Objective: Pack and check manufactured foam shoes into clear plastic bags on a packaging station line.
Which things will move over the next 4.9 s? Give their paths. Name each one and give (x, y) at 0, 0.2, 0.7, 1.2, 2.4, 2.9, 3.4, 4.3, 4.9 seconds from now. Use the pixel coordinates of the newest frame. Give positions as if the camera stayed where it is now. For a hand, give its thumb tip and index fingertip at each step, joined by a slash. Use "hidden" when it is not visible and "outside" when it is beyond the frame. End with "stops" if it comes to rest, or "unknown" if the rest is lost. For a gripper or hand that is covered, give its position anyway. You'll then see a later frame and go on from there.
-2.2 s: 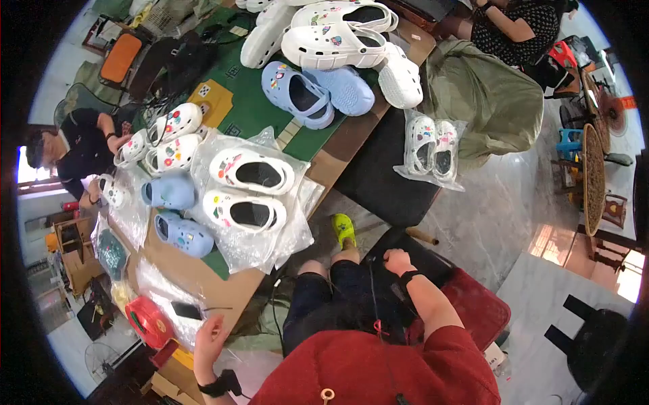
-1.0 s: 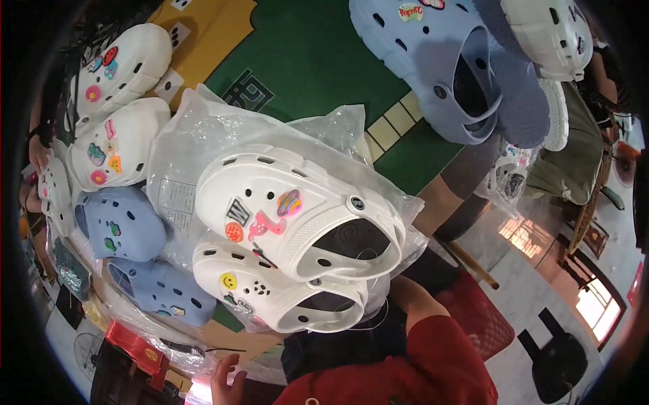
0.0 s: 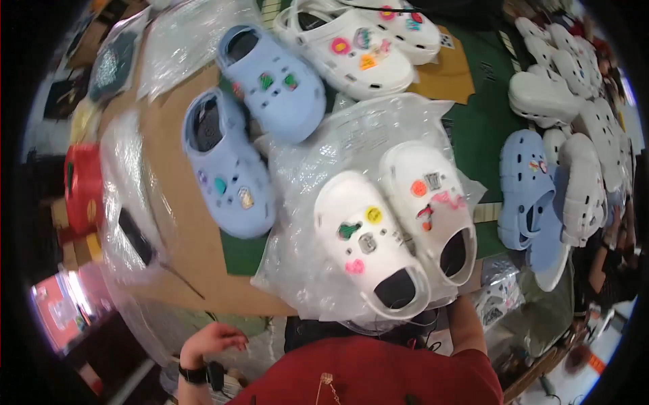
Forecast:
pair of white clogs with smiley, cactus and basketball charms: (399, 228) (399, 228) (399, 228) (399, 228) (399, 228) (399, 228) (399, 228) (507, 260) (490, 327)
left hand: (241, 344)/(244, 343) (261, 320)/(262, 320) (294, 291)/(298, 295) (291, 312)/(295, 307) (298, 378)/(296, 366) (341, 292)/(339, 268) (336, 292)/(331, 272) (355, 294)/(360, 287) (359, 285)/(355, 278)
right hand: (420, 244)/(418, 232) (417, 252)/(414, 240) (421, 252)/(420, 240) (414, 261)/(412, 256) outside unknown

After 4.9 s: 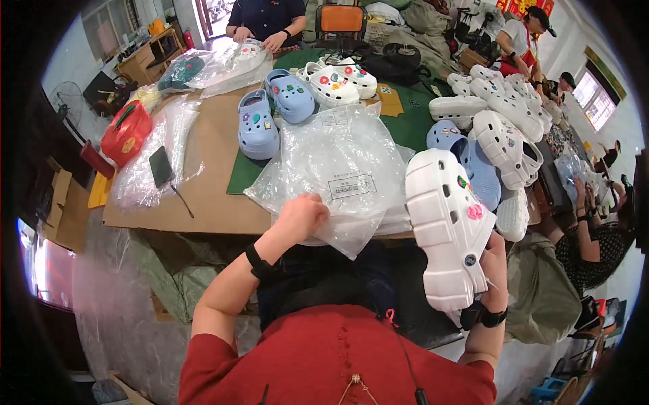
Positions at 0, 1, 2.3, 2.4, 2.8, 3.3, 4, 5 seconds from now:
pair of white clogs with smiley, cactus and basketball charms: (449, 225) (356, 241) (375, 215) (376, 212) (357, 212) (341, 192) (344, 193) (329, 164)
clear plastic bag with printed label: (327, 177) (331, 166) (335, 155) (334, 151) (326, 158) (335, 165) (339, 163) (336, 171)
left hand: (326, 221)/(323, 216) (341, 222)/(349, 196) (318, 204)/(328, 183) (318, 205)/(323, 189) (334, 228)/(343, 224) (299, 212)/(293, 188) (339, 250)/(307, 193) (319, 197)/(300, 169)
right hand: (466, 241)/(465, 228) (385, 252)/(380, 241) (389, 227)/(401, 225) (387, 223)/(397, 217) (369, 221)/(382, 216) (364, 196)/(370, 184) (394, 188)/(394, 172) (386, 208)/(398, 186)

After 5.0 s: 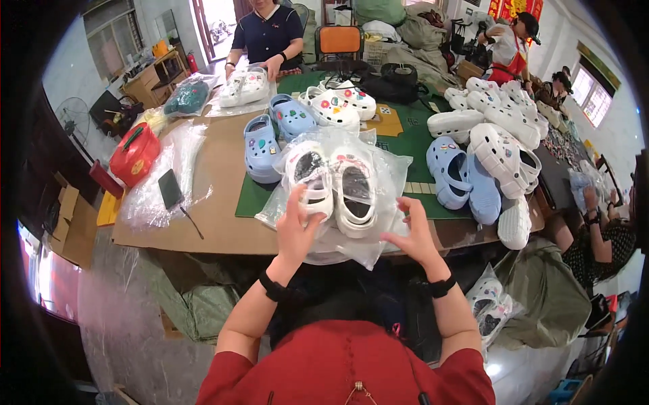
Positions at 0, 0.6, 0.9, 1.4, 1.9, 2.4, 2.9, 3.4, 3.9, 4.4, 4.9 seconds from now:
pair of white clogs with smiley, cactus and basketball charms: (333, 186) (334, 174) (346, 180) (341, 187) (341, 187) (336, 187) (354, 195) (555, 218) (561, 268) hidden hidden
clear plastic bag with printed label: (340, 192) (345, 188) (345, 194) (340, 201) (337, 201) (334, 195) (344, 200) (557, 223) (562, 266) hidden hidden
pair of white clogs with gem and star charms: (504, 159) (504, 159) (504, 159) (504, 159) (504, 159) (504, 159) (504, 159) (504, 159) (504, 159) (504, 159) (519, 159)
left hand: (324, 218)/(305, 192) (307, 196)/(304, 177) (303, 222)/(300, 209) (263, 227)/(260, 226) (268, 238)/(263, 234) (300, 260)/(297, 221) (301, 257)/(301, 228) (312, 258)/(306, 225) (313, 261)/(313, 229) (314, 259)/(317, 230) (325, 256)/(327, 225)
right hand: (388, 226)/(400, 205) (360, 222)/(377, 189) (380, 217)/(397, 201) (408, 239)/(411, 238) (420, 232)/(423, 228) (330, 196)/(347, 186) (368, 186)/(373, 177) (584, 239)/(586, 238) (579, 276)/(581, 279) (549, 218)/(553, 214) (540, 166)/(541, 156)

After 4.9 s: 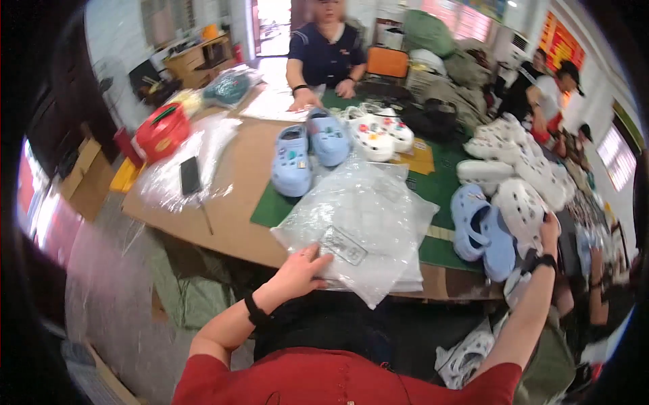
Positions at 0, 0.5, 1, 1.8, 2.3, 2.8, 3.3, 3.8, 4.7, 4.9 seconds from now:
pair of white clogs with gem and star charms: (525, 211) (511, 207) (433, 184) (385, 200) (398, 193) (383, 210) stops
clear plastic bag with slipper outline print: hidden hidden hidden hidden (368, 215) (355, 211) (365, 204) (330, 213) (331, 222) (337, 243)
left hand: (322, 283)/(329, 253) (314, 288)/(320, 259) (311, 286)/(317, 257) (364, 249)/(355, 220) (368, 243)/(357, 226) (358, 222)/(350, 206) (342, 210)/(341, 185) (248, 196)/(249, 188) (199, 167)/(208, 159) (290, 234)/(261, 188)
right hand: (544, 220)/(546, 210) (529, 207)/(529, 206) (443, 179)/(448, 181) (366, 201)/(370, 200) (378, 223)/(381, 224) (373, 224)/(373, 229) (411, 193)/(398, 191) (421, 203)/(419, 202) (421, 221)/(426, 221) (397, 235)/(407, 236)

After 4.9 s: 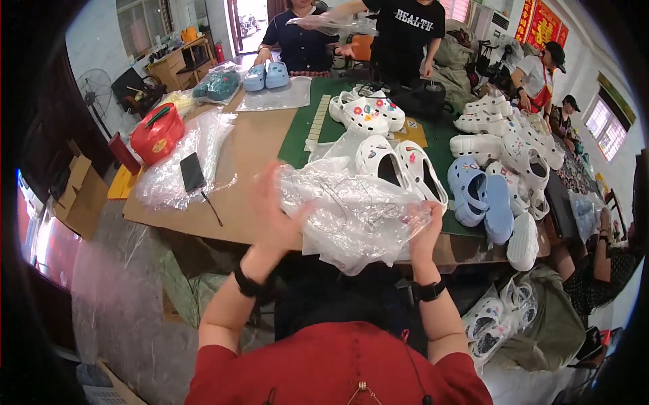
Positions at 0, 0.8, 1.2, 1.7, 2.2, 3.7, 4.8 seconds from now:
pair of white clogs with gem and star charms: (401, 174) (401, 174) (401, 174) (399, 175) (398, 169) (416, 268) (408, 240)
clear plastic bag with slipper outline print: (353, 216) (313, 231) (311, 194) (326, 186) (330, 180) (384, 177) (365, 177)
left hand: (309, 208)/(278, 168) (273, 260)/(280, 241) (249, 251)/(261, 231) (274, 199)/(276, 176) (283, 187)/(282, 162) (375, 188)/(375, 179) (363, 209)/(369, 199)
right hand: (409, 206)/(418, 206) (343, 197)/(344, 175) (371, 130)/(378, 122) (392, 166)/(420, 170) (388, 168)/(402, 163) (441, 275)/(440, 258) (412, 242)/(424, 244)

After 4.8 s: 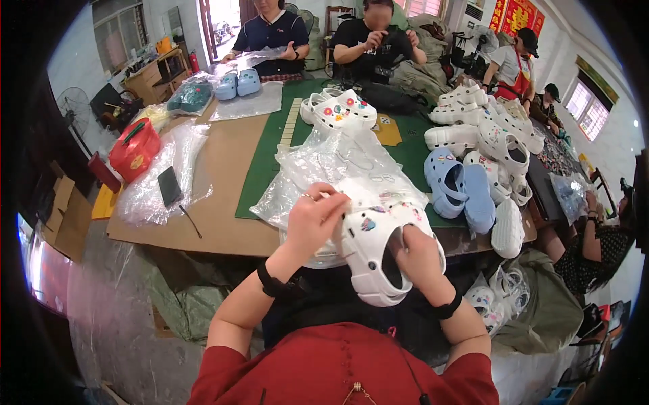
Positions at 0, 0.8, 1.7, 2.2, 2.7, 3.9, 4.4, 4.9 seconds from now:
pair of white clogs with gem and star charms: (385, 237) (356, 207) (343, 211) (333, 209) (336, 219) (327, 207) (331, 206) (334, 194)
clear plastic bag with slipper outline print: (340, 177) (316, 151) (322, 169) (322, 169) (334, 179) (331, 184) (336, 190) (337, 193)
left hand: (340, 209)/(345, 199) (329, 217)/(342, 205) (337, 262)/(298, 207) (323, 243)/(283, 190) (331, 262)/(289, 211) (319, 235)/(276, 197) (322, 234)/(286, 209) (313, 227)/(296, 230)
right hand: (392, 239)/(405, 240) (351, 208)/(361, 201) (386, 201)/(388, 196) (378, 206)/(378, 196) (393, 199)/(393, 188) (361, 261)/(370, 208) (353, 256)/(362, 208) (356, 235)/(367, 211)

